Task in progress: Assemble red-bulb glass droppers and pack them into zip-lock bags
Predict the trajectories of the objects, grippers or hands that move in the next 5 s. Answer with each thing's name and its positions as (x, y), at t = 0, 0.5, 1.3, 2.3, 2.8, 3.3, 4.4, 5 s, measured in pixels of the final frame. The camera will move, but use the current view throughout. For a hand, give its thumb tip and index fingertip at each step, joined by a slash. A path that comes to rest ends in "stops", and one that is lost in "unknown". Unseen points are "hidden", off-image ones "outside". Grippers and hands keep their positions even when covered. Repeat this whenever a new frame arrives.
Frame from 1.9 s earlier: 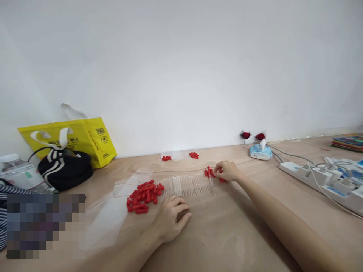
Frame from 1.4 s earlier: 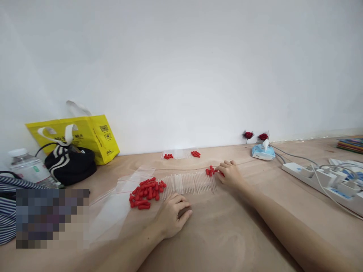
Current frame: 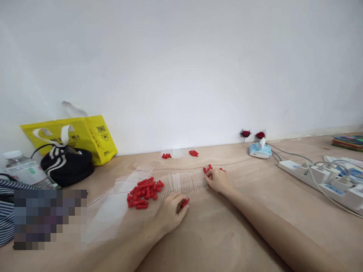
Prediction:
red rubber bulb: (184, 203) (181, 201) (181, 194) (185, 201) (200, 182) (211, 168) stops
clear glass dropper tube: (206, 184) (205, 184) (193, 193) (194, 199) (194, 201) (215, 180) stops
red rubber bulb: hidden hidden hidden hidden hidden hidden (218, 173) (189, 191)
left hand: (187, 205)/(189, 203) (184, 201)/(187, 203) (181, 195)/(185, 196) (186, 203)/(187, 208) (187, 203)/(190, 207) (179, 197)/(180, 183) (182, 202)/(184, 201) (183, 191)/(184, 195)
right hand: (207, 176)/(208, 180) (206, 175)/(207, 178) (199, 197)/(191, 196) (199, 201)/(194, 205) (197, 201)/(192, 205) (215, 176)/(211, 177) (221, 167)/(219, 168) (190, 192)/(189, 192)

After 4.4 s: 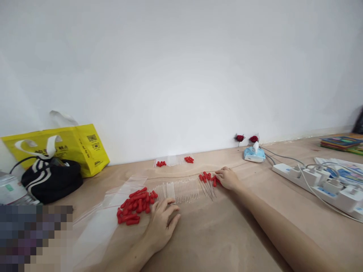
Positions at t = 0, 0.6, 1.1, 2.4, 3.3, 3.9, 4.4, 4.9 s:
red rubber bulb: (215, 181) (183, 202) (173, 214) (175, 212) (174, 211) (179, 221) (178, 221) (181, 200)
clear glass dropper tube: hidden hidden (204, 190) (196, 180) (188, 210) (190, 216) (190, 218) (194, 204)
left hand: (177, 215)/(179, 214) (178, 203)/(180, 207) (178, 203)/(169, 205) (180, 211)/(184, 211) (178, 212)/(181, 214) (182, 220)/(185, 223) (183, 221)/(186, 223) (178, 216)/(180, 200)
right hand: (218, 175)/(215, 175) (185, 204)/(184, 204) (204, 183)/(201, 183) (202, 185)/(201, 187) (194, 214)/(188, 216) (196, 215)/(193, 221) (194, 215)/(193, 224) (199, 206)/(197, 208)

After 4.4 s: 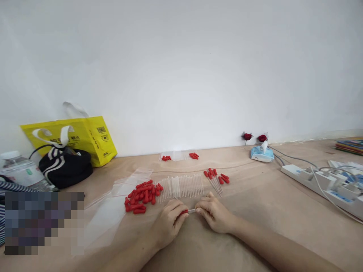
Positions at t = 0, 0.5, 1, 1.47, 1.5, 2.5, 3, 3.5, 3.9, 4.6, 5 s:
red rubber bulb: (184, 212) (187, 194) (206, 174) (203, 175) stops
clear glass dropper tube: (195, 211) (199, 198) (203, 192) (207, 186) stops
red rubber bulb: hidden hidden hidden hidden hidden (222, 180) (217, 176) (197, 200) (197, 203) (195, 207) (195, 208)
clear glass dropper tube: hidden hidden hidden hidden hidden hidden (186, 193) (185, 201) (186, 204) (187, 206) (187, 207)
left hand: (188, 213)/(191, 216) (183, 208)/(185, 194) (182, 208)/(186, 200) (182, 209)/(185, 208) (182, 208)/(185, 207) (207, 179)/(202, 177) (182, 195)/(185, 196) (178, 204)/(184, 204) (179, 207)/(188, 205) (177, 210)/(189, 206) (179, 210)/(191, 206)
right hand: (199, 209)/(197, 217) (204, 200)/(202, 202) (209, 182)/(208, 178) (211, 175)/(212, 177) (214, 174)/(215, 176) (224, 175)/(226, 179) (213, 178)/(210, 174) (196, 204)/(196, 202) (195, 205)/(193, 206) (195, 208)/(191, 209) (194, 210)/(191, 210)

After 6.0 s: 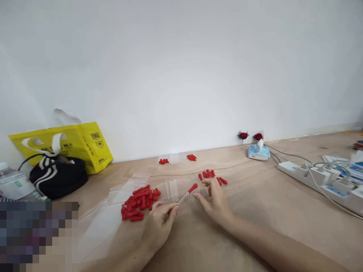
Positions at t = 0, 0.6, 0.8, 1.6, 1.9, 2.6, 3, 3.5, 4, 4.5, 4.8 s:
red rubber bulb: (193, 188) (198, 168) (207, 174) (210, 174) (210, 174) hidden hidden hidden hidden hidden hidden
clear glass dropper tube: (182, 199) (200, 183) (210, 189) hidden hidden hidden hidden hidden hidden hidden hidden
red rubber bulb: (220, 181) (220, 181) (220, 181) (220, 181) (220, 183) (219, 181) (210, 184) (205, 188) (193, 206) (193, 208) (192, 210)
clear glass dropper tube: hidden hidden hidden hidden hidden hidden (174, 191) (177, 189) (183, 207) (183, 208) (184, 211)
left hand: (177, 209)/(180, 209) (181, 213)/(183, 207) (180, 213)/(183, 213) (169, 206)/(170, 207) (149, 195)/(150, 197) (175, 186)/(170, 190) (174, 186)/(170, 188) (177, 184)/(176, 190) (178, 211)/(184, 210) (177, 213)/(186, 208) (178, 215)/(187, 210)
right hand: (197, 194)/(197, 188) (198, 179)/(198, 183) (205, 179)/(206, 182) (215, 175)/(217, 177) (223, 181)/(228, 184) (216, 173)/(216, 174) (209, 186)/(209, 186) (206, 190)/(202, 188) (193, 211)/(189, 210) (191, 213)/(188, 214) (191, 213)/(188, 216)

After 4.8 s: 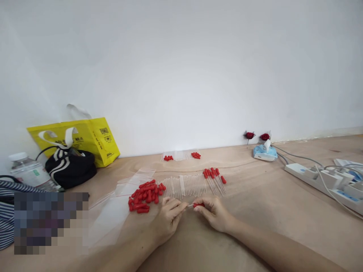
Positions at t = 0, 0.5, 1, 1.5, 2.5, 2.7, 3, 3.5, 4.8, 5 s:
red rubber bulb: (196, 206) (198, 209) (197, 209) (196, 205) (198, 181) (218, 162) (223, 171) stops
clear glass dropper tube: (188, 206) (189, 210) (189, 209) (188, 206) (194, 198) (222, 176) (229, 183) stops
red rubber bulb: (223, 180) (223, 180) (223, 180) (223, 180) (223, 180) (223, 180) (223, 180) (224, 182) (220, 183) (201, 210)
clear glass dropper tube: hidden hidden hidden hidden hidden hidden hidden hidden (185, 191) (186, 210)
left hand: (182, 209)/(191, 206) (183, 212)/(191, 212) (184, 211)/(192, 209) (184, 209)/(185, 213) (186, 206)/(189, 211) (186, 208)/(188, 205) (187, 209)/(189, 210) (184, 207)/(185, 210) (182, 192)/(183, 196) (181, 210)/(184, 213)
right hand: (195, 208)/(192, 211) (196, 212)/(193, 214) (195, 212)/(192, 213) (195, 209)/(193, 209) (195, 187)/(195, 190) (214, 170)/(216, 170) (222, 176)/(225, 176) (224, 180)/(228, 180) (212, 184)/(214, 186) (207, 211)/(202, 207)

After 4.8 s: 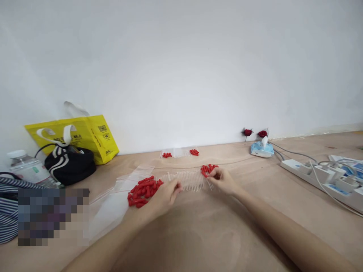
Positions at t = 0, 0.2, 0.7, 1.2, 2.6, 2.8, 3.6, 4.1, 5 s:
red rubber bulb: (213, 176) (196, 202) (195, 200) (194, 202) (198, 200) (199, 201) (198, 203) (197, 193) (216, 168)
clear glass dropper tube: (183, 187) (184, 204) (184, 203) (185, 202) (186, 202) (187, 203) (187, 205) (185, 199) (221, 179)
left hand: (180, 187)/(180, 191) (179, 204)/(182, 207) (179, 204)/(185, 205) (181, 204)/(187, 204) (180, 203)/(185, 203) (181, 205)/(184, 209) (183, 205)/(185, 211) (182, 201)/(182, 212) (188, 209)/(191, 212)
right hand: (210, 180)/(211, 181) (204, 205)/(199, 201) (196, 203)/(192, 204) (194, 205)/(188, 207) (194, 204)/(192, 202) (195, 207)/(192, 203) (194, 207)/(191, 208) (195, 209)/(193, 185) (217, 171)/(218, 171)

